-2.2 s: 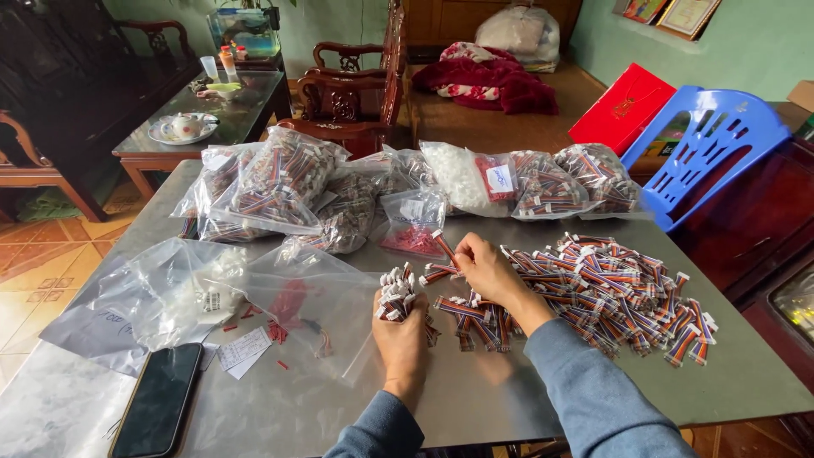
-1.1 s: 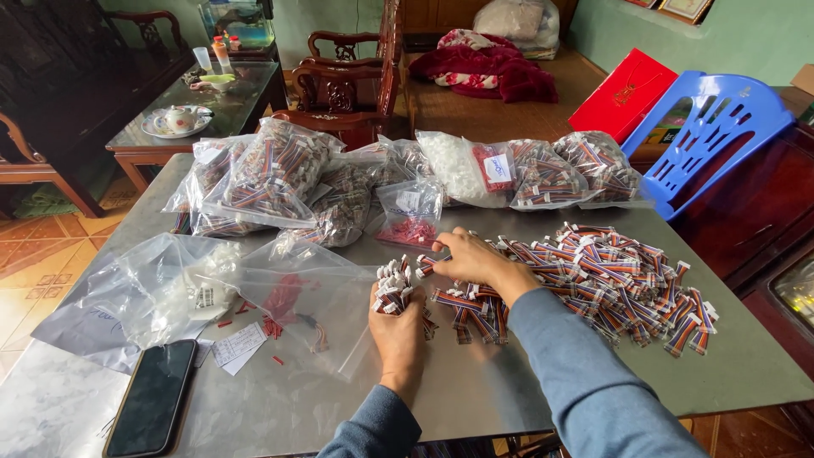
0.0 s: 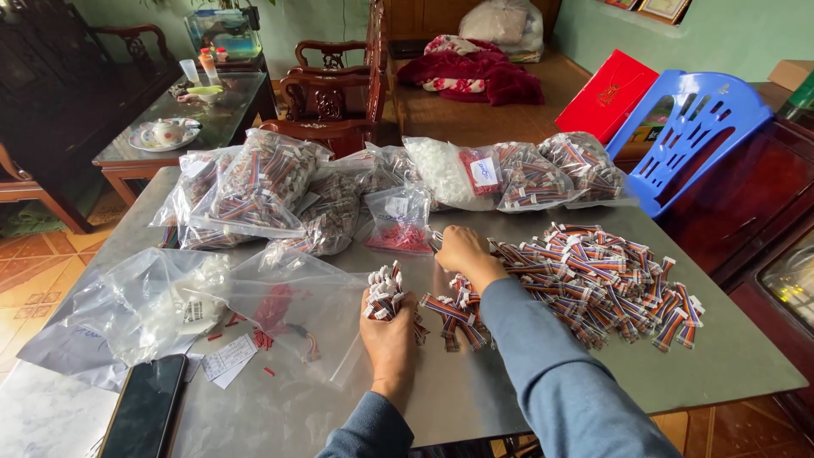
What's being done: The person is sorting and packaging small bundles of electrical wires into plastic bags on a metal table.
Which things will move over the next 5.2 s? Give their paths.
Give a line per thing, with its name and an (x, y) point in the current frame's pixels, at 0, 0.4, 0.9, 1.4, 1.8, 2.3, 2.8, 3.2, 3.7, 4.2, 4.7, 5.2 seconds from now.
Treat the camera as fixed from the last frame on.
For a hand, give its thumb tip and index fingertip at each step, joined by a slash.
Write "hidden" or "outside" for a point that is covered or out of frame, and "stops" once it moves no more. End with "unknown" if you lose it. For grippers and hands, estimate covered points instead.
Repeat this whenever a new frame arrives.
bundle of ribbon wires: (384, 294) (389, 294) (385, 299) (388, 297) (394, 300) (422, 299) (439, 297) (453, 306) (457, 311) (455, 315) (418, 332) (461, 337)
clear zip bag: (295, 309) (295, 309) (295, 309) (295, 309) (295, 309) (295, 309) (295, 309) (295, 309) (295, 309) (308, 294) (333, 298) (340, 300)
handful of ribbon wires: (439, 243) (468, 242) (449, 284) (470, 263) (484, 259) (453, 292) hidden hidden hidden hidden hidden hidden
left hand: (409, 298)/(398, 296) (417, 296)/(403, 290) (413, 301)/(399, 296) (418, 302)/(405, 297) (427, 302)/(411, 298) (432, 297)/(425, 291) (448, 292)/(424, 270) (480, 325)/(437, 274) (439, 336)/(408, 285) (341, 316)/(334, 332) (383, 321)/(380, 326) (380, 329)/(380, 326)
right hand: (449, 258)/(449, 261) (478, 252)/(490, 259) (441, 309)/(470, 288) (471, 279)/(483, 274) (461, 269)/(455, 281) (445, 302)/(429, 295) (411, 335)/(417, 297) (428, 338)/(433, 308) (425, 340)/(436, 310) (431, 336)/(430, 318) (408, 363)/(414, 353) (431, 368)/(412, 304)

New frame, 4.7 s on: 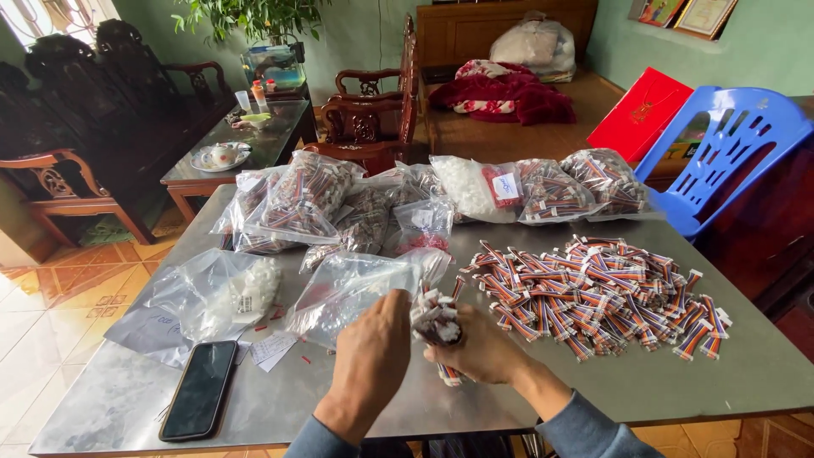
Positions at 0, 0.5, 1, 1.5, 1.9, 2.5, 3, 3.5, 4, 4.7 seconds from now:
bundle of ribbon wires: (436, 323) (472, 323) (437, 342) (461, 339) (475, 355) (528, 342) (561, 338) (513, 320) (558, 353) (551, 370)
clear zip bag: (362, 293) (368, 294) (362, 304) (395, 280) (385, 312) (436, 325) (475, 282) (562, 363) (577, 363) (566, 373)
pile of small red sleeves: (312, 316) (312, 316) (312, 316) (312, 316) (312, 316) (312, 316) (312, 316) (312, 316) (314, 311) (296, 301)
left hand: (405, 311)/(402, 316) (403, 318)/(402, 316) (404, 311)/(404, 309) (410, 312)/(407, 308) (446, 318)/(446, 306) (494, 374)/(523, 316) (537, 399)/(543, 348) outside/(718, 453) (401, 374)/(411, 327) (389, 380)/(391, 315)
right hand: (427, 350)/(433, 342) (444, 349)/(430, 294) (446, 364)/(419, 315) (451, 361)/(434, 296) (491, 379)/(463, 328) (513, 360)/(532, 366) (544, 357)/(538, 363) (488, 304)/(494, 300) (540, 329)/(529, 315) (523, 350)/(517, 347)

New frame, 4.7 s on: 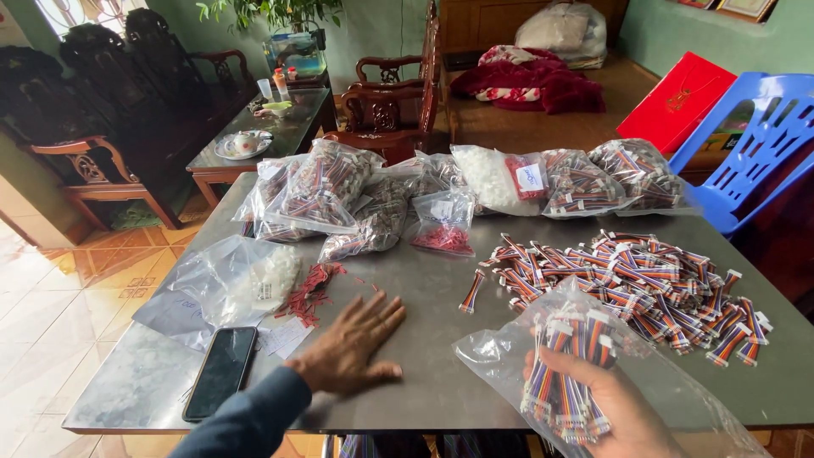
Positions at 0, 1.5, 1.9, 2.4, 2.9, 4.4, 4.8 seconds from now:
bundle of ribbon wires: (568, 371) (413, 308) (391, 304) (395, 302) (394, 305) (390, 303) (388, 301)
clear zip bag: (585, 375) (457, 356) (432, 338) (446, 334) (449, 329) (431, 327) (435, 327)
left hand: (402, 373)/(405, 308) (419, 338)/(404, 308) (385, 324)/(374, 302) (367, 321)/(363, 294) (358, 327)/(364, 299) (359, 313)/(367, 299) (370, 324)/(370, 298)
right hand: (540, 349)/(533, 345) (427, 311)/(443, 318) (404, 288)/(403, 290) (400, 316)/(421, 294) (409, 315)/(430, 298) (409, 344)/(404, 314) (396, 334)/(417, 326)

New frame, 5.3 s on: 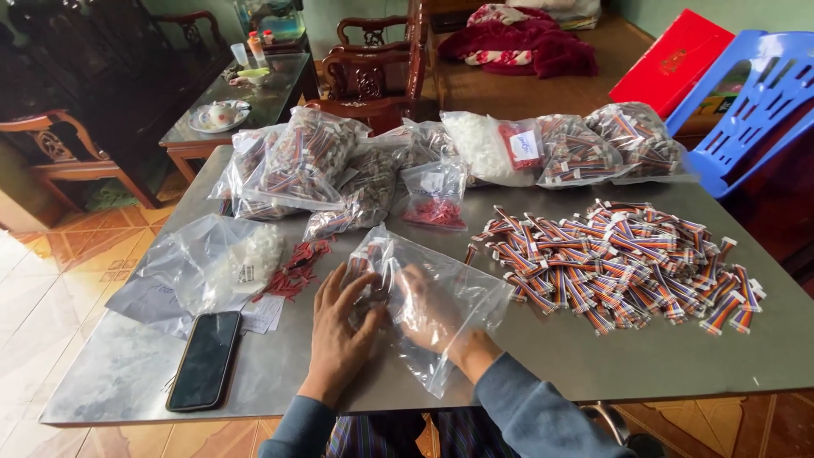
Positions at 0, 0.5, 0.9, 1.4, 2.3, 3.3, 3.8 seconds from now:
bundle of ribbon wires: (379, 274) (353, 258) stops
clear zip bag: (430, 305) (399, 294) (376, 295) stops
bundle of ribbon wires: hidden hidden hidden hidden (521, 233) (521, 193) (496, 203)
left hand: (377, 311)/(376, 278) (358, 286)/(355, 262) (516, 317)/(490, 269) (496, 309)/(490, 283) (491, 300)/(492, 292) stops
right hand: (409, 311)/(395, 294) (512, 299)/(520, 281) (518, 295)/(513, 277) (518, 227)/(552, 241) (496, 258)/(512, 199) (503, 193)/(512, 219) (496, 223)/(509, 213)

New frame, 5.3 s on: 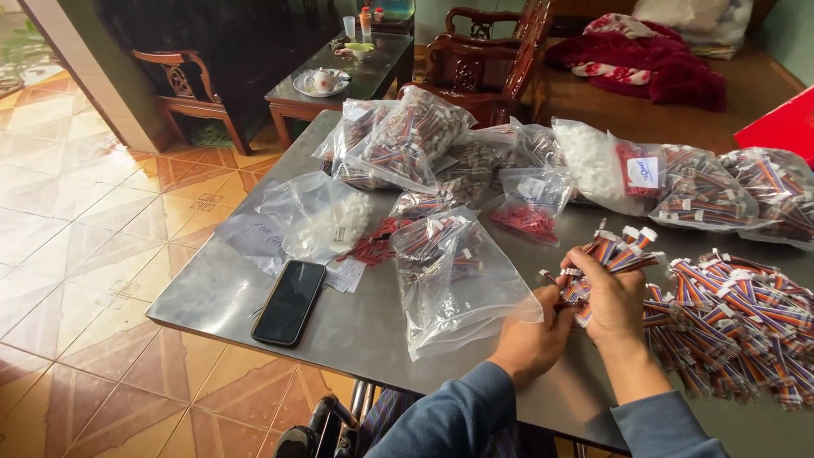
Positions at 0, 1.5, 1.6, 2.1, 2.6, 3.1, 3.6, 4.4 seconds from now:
bundle of ribbon wires: (610, 261) (612, 268) (583, 269) (558, 272) (527, 275) stops
left hand: (574, 308)/(561, 315) (551, 286)/(561, 286) (558, 285)/(569, 293) (570, 283)/(564, 268) (549, 272)/(546, 276) (544, 278)/(534, 287) (544, 279)/(530, 281) (544, 270)/(537, 288)
right hand: (573, 252)/(572, 258) (575, 258)/(587, 287) (553, 264)/(574, 294) (555, 262)/(546, 274) (569, 290)/(570, 283) (606, 307)/(658, 295) (602, 310)/(633, 281) (631, 265)/(635, 253)

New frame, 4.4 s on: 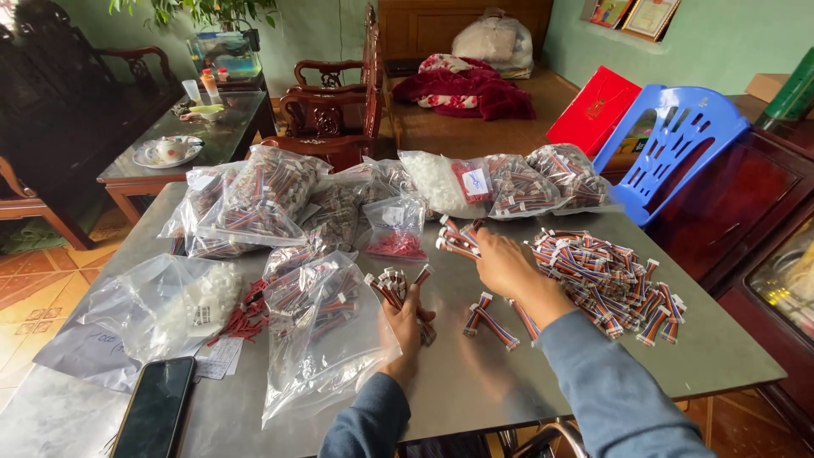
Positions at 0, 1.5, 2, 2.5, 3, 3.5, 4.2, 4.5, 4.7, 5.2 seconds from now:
left hand: (417, 285)/(416, 303) (416, 267)/(404, 263) (419, 267)/(410, 264) (414, 260)/(401, 256) (411, 270)/(408, 274) (411, 270)/(408, 274) (412, 276)/(408, 277) (412, 276)/(409, 276) (426, 274)/(418, 274) (438, 273)/(422, 269)
right hand: (480, 260)/(482, 248) (486, 304)/(481, 289) (459, 265)/(453, 261) (422, 263)/(414, 269) (460, 341)/(459, 296) (458, 322)/(451, 308) (462, 279)/(443, 259) (451, 284)/(453, 277) (448, 262)/(453, 266) (455, 291)/(441, 276)

